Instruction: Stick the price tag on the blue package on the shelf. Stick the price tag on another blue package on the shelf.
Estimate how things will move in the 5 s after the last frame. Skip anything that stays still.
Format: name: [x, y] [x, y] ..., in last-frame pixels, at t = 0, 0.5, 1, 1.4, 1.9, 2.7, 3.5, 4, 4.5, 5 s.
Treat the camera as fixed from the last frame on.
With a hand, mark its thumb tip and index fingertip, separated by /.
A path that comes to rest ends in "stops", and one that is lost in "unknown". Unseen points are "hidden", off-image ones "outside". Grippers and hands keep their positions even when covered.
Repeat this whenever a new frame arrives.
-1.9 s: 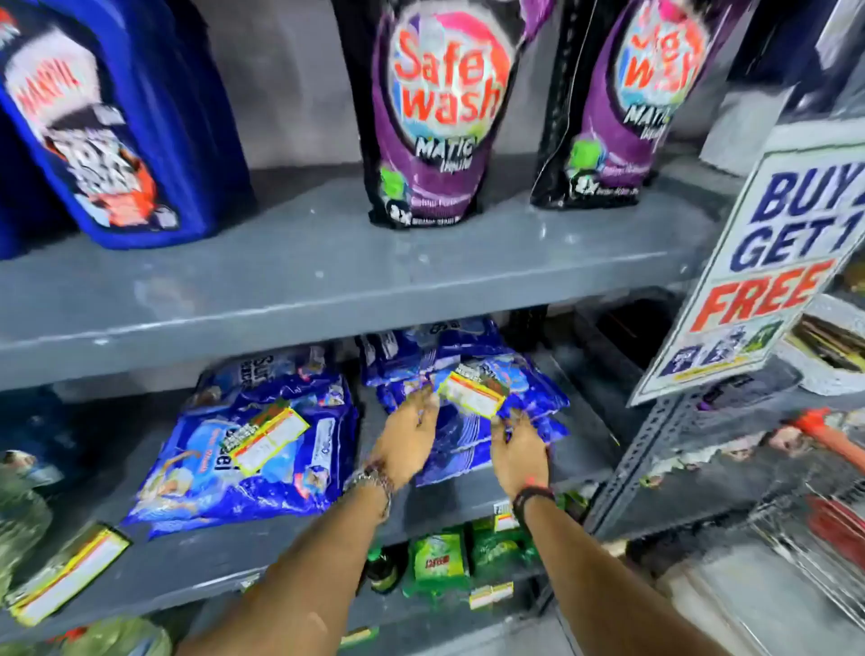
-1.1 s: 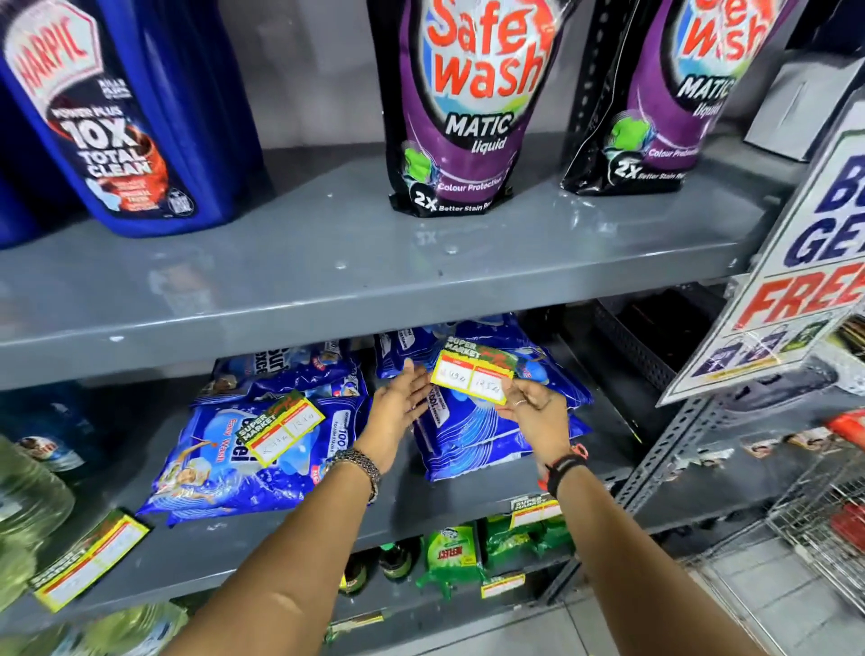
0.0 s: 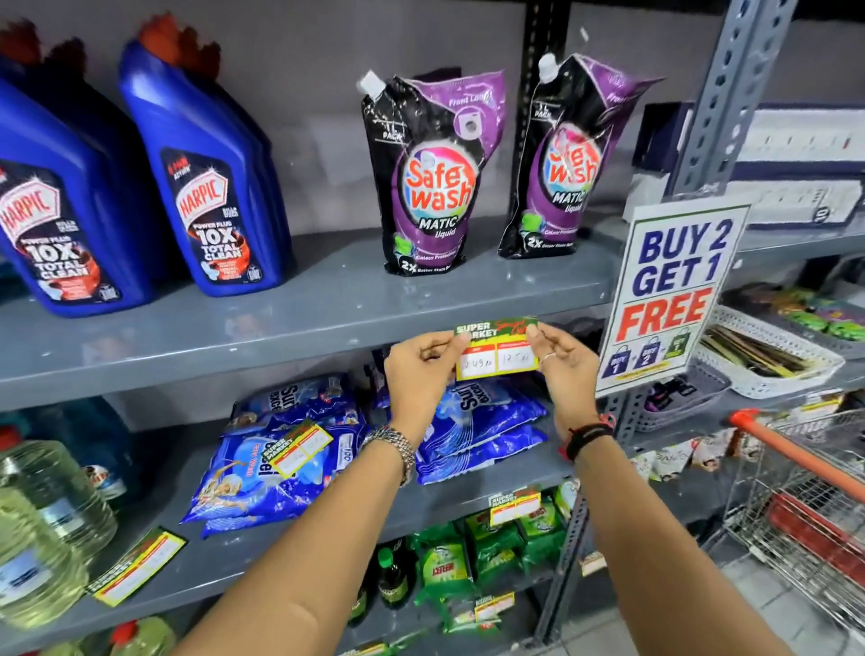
yellow and green price tag: [496, 348] [520, 324] stops
yellow and green price tag: [297, 448] [297, 448] [297, 448] [297, 448] [297, 448] [297, 448] [287, 445] [247, 452] [212, 449] [153, 398]
left hand: [466, 337]/[463, 336] [500, 307]/[485, 313] [493, 312]/[483, 313] [497, 299]/[491, 281] [471, 305]/[477, 283] [246, 469]/[255, 476] [228, 463]/[243, 464] [197, 457]/[205, 456] [151, 446]/[165, 437] [83, 387]/[89, 378]
right hand: [529, 332]/[529, 325] [550, 303]/[552, 299] [526, 291]/[556, 270] [531, 296]/[541, 275] [567, 294]/[557, 274] [344, 437]/[352, 426] [325, 440]/[321, 447] [297, 462]/[290, 461] [240, 419]/[241, 417] [187, 359]/[187, 367]

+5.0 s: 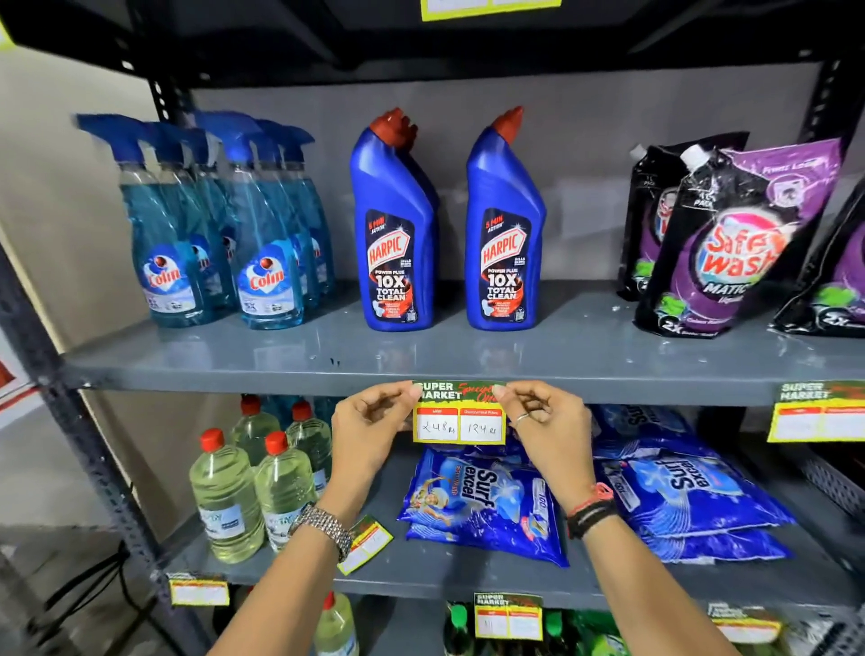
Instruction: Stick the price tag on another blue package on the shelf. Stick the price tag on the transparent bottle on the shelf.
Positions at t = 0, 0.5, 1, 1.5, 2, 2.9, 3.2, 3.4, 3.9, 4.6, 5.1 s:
yellow and green price tag: [364, 544] [364, 544] [364, 544] [364, 544] [360, 540] [374, 522] [403, 503] [401, 499] [285, 490] [203, 400] [199, 397]
left hand: [415, 392]/[416, 385] [425, 373]/[411, 379] [438, 373]/[450, 354] [402, 382]/[409, 359] [338, 539]/[342, 547] [350, 538]/[351, 547] [366, 509]/[369, 515] [359, 501]/[367, 497] [243, 472]/[243, 454] [150, 377]/[148, 374] [139, 359]/[131, 346]
right hand: [498, 386]/[498, 393] [491, 378]/[511, 392] [465, 378]/[476, 355] [520, 384]/[487, 355] [495, 500]/[494, 478] [431, 502]/[427, 493] [426, 473]/[426, 470] [425, 472]/[422, 469] [308, 470]/[304, 450] [193, 375]/[195, 372] [172, 371]/[200, 349]

